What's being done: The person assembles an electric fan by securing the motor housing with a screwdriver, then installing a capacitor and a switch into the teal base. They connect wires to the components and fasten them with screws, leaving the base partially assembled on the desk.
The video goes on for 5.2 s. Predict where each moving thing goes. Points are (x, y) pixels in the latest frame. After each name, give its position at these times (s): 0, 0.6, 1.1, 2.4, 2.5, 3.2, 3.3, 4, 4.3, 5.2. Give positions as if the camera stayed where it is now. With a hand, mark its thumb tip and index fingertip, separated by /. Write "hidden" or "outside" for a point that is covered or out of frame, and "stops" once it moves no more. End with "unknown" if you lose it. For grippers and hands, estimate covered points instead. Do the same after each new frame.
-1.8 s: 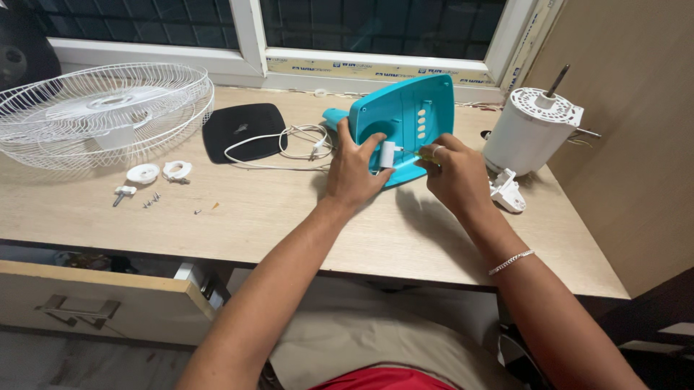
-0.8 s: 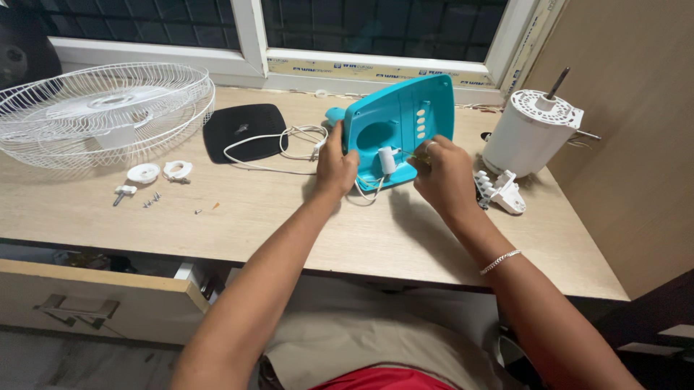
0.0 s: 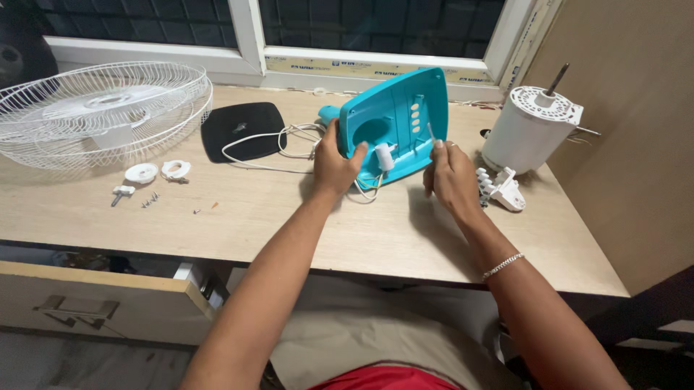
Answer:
teal fan base: (395, 126) (406, 126) (411, 127) stops
yellow-handled screwdriver: (435, 142) (422, 157) (417, 165) (411, 166) (405, 168) (409, 164) (407, 165) (416, 154) (420, 150) (438, 125)
white cylindrical capacitor: (384, 157) (394, 153) (399, 147) (402, 146) (402, 148) (403, 143) (403, 143) (407, 142) (406, 141) (403, 150)
left hand: (363, 142)/(352, 122) (372, 137)/(368, 126) (377, 140)/(369, 127) (376, 140)/(371, 125) (368, 134)/(372, 125) (368, 133)/(372, 126) (368, 134)/(371, 125) (371, 136)/(369, 126) (368, 135)/(366, 128) (362, 139)/(343, 162)
right hand: (435, 140)/(427, 159) (407, 158)/(409, 157) (402, 157)/(403, 158) (389, 176)/(389, 169) (386, 180)/(386, 173) (384, 177)/(388, 166) (383, 178)/(387, 166) (393, 158)/(397, 157) (396, 148)/(402, 151) (415, 123)/(422, 126)

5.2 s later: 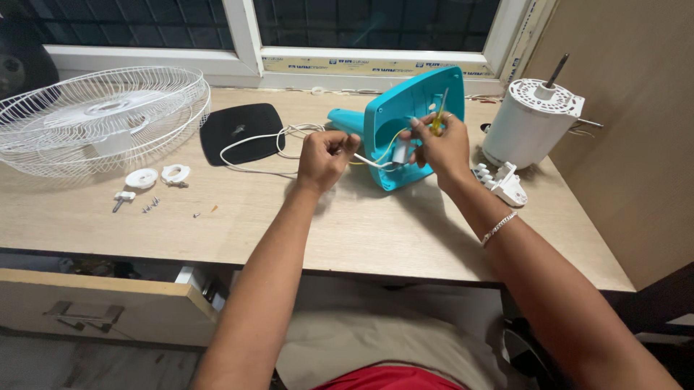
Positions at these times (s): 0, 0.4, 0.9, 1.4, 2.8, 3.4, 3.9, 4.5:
teal fan base: (412, 125) (410, 124) (411, 121) (411, 121) (409, 124) (380, 138) stops
yellow-handled screwdriver: (438, 120) (438, 126) (393, 157) (391, 153) (472, 120) (506, 143) (494, 159) (454, 132)
black switch block with white buttons: (481, 174) (481, 174) (481, 174) (481, 174) (481, 174) (481, 174) (481, 178) (425, 140)
white power cord: (282, 147) (281, 146) (282, 145) (281, 145) (281, 146) (267, 147) (278, 147) (278, 147)
left hand: (361, 137)/(342, 160) (369, 144)/(345, 154) (370, 143)/(346, 151) (362, 137)/(347, 148) (387, 163)/(356, 117) (321, 140)/(320, 121) (325, 120)/(305, 111) (421, 163)/(413, 142)
right hand: (414, 118)/(422, 122) (416, 123)/(427, 120) (380, 168)/(379, 151) (380, 159)/(381, 152) (460, 106)/(447, 117) (483, 155)/(493, 161) (486, 175)/(497, 159) (435, 134)/(435, 129)

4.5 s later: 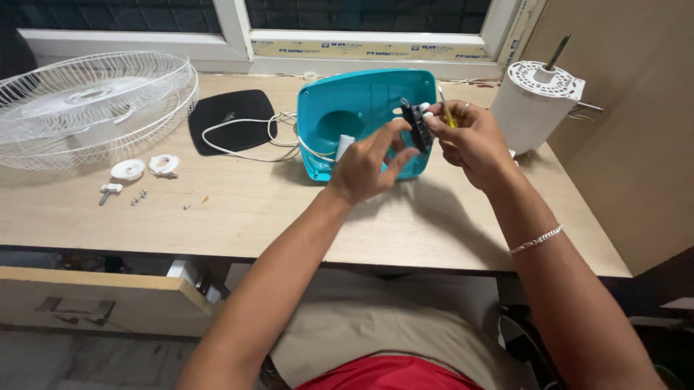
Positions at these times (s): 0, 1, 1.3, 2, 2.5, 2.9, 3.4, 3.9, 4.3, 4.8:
yellow-handled screwdriver: (449, 117) (424, 134) (430, 131) (445, 128) (442, 129) (442, 130) (443, 130) (442, 128) (429, 147) (424, 152)
black switch block with white buttons: (418, 126) (402, 122) (399, 123) (397, 127) (393, 125) stops
left hand: (414, 150)/(407, 128) (394, 143)/(396, 127) (393, 143)/(395, 129) (394, 146)/(395, 132) (388, 143)/(392, 132) (387, 145)/(391, 136) (385, 145)/(390, 134) stops
right hand: (429, 119)/(429, 114) (400, 135)/(408, 118) (410, 124)/(418, 119) (424, 122)/(433, 117) (419, 126)/(428, 119) (419, 126)/(428, 120) (418, 127)/(427, 121) (403, 145)/(432, 118) (395, 155)/(418, 135) (394, 157)/(405, 143)

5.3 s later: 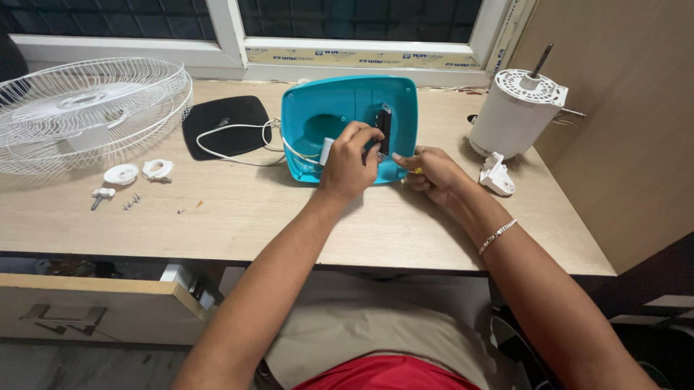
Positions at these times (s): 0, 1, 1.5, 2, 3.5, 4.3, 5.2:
yellow-handled screwdriver: (415, 170) hidden hidden (411, 174) hidden hidden (424, 145)
left hand: (375, 148)/(380, 136) (374, 149)/(380, 140) (375, 151)/(380, 141) (375, 149)/(379, 142) (377, 147)/(380, 137) (373, 142)/(376, 133) (209, 172)/(206, 160)
right hand: (396, 156)/(404, 158) (389, 159)/(400, 168) (393, 163)/(400, 168) (391, 147)/(399, 165) (388, 143)/(398, 163) (389, 144)/(398, 163) (400, 138)/(412, 149)

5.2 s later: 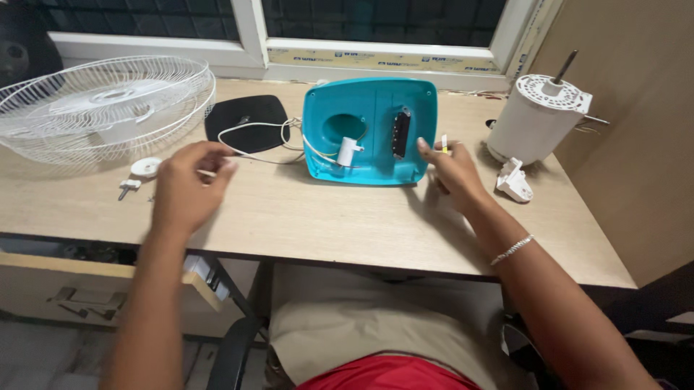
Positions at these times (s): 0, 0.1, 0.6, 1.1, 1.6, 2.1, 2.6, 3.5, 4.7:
yellow-handled screwdriver: (445, 148) (460, 145) hidden hidden hidden hidden hidden (447, 149) hidden
small metal screw: (197, 206) (196, 206) (191, 207) (304, 204) (386, 159) (408, 132) (417, 131) (415, 133) (407, 119)
left hand: (233, 167)/(231, 155) (209, 176)/(207, 165) (200, 207)/(190, 199) (299, 199)/(298, 193) (385, 156)/(388, 150) (399, 127)/(397, 107) (373, 100)/(369, 86) (408, 131)/(398, 80) (404, 128)/(403, 83)
right hand: (421, 141)/(432, 152) (429, 136)/(451, 139) (322, 186)/(340, 186) (317, 212)/(314, 193) (394, 167)/(390, 155) (419, 132)/(416, 125) (424, 133)/(421, 127) (420, 138)/(421, 132) (418, 122)/(415, 115)

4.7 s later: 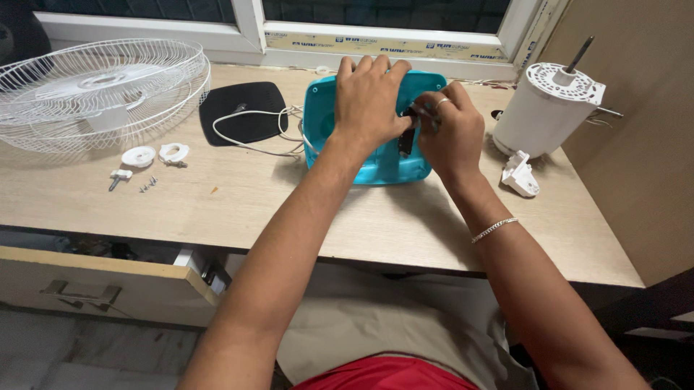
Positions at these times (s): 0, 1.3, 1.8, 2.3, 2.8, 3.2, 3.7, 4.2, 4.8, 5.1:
teal fan base: (374, 128) (369, 130) (373, 139) (351, 160) (348, 166) stops
yellow-handled screwdriver: hidden (472, 108) (440, 115) (458, 172) (450, 173) (454, 161) (437, 157) stops
black switch block with white buttons: (408, 133) (404, 131) (407, 140) (390, 158) (391, 163) stops
left hand: (406, 117)/(406, 69) (409, 121)/(395, 73) (414, 135)/(394, 86) (398, 153)/(376, 104) (399, 160)/(372, 108) stops
right hand: (421, 111)/(418, 103) (474, 114)/(472, 94) (449, 120)/(469, 88) (437, 152)/(444, 142) (423, 155)/(470, 152) (440, 160)/(485, 146) (427, 160)/(453, 150) (425, 160)/(450, 151) stops

